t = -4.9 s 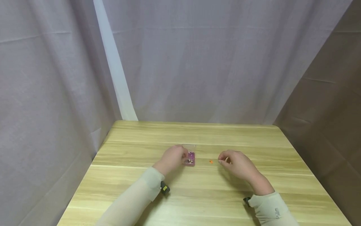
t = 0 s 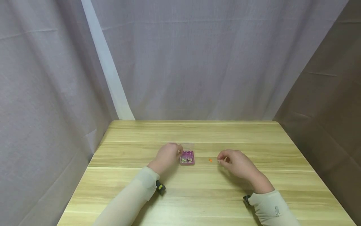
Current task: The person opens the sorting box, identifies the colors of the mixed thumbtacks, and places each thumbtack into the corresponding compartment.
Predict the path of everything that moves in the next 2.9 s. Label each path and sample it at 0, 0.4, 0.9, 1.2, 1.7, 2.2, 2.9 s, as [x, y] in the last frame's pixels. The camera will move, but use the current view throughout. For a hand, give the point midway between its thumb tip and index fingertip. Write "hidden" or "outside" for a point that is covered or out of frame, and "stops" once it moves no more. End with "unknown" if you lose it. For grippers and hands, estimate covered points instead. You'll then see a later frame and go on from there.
left hand: [187, 154] [188, 154] [182, 155] [181, 159] [182, 160] [181, 159] [181, 155]

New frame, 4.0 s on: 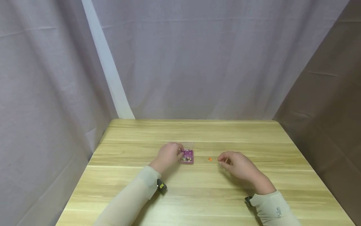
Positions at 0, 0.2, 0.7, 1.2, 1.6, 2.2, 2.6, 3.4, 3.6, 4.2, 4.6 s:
orange thumbtack: [210, 159] [210, 159] [210, 159] [210, 159] [210, 159] [211, 159] [210, 158] [193, 151] [193, 152] stops
left hand: [190, 152] [190, 152] [186, 153] [176, 157] [175, 158] stops
right hand: [224, 161] [224, 161] [224, 160] [222, 160] [219, 160] [218, 160] [216, 158] [199, 151] [198, 152] [200, 153] [213, 152]

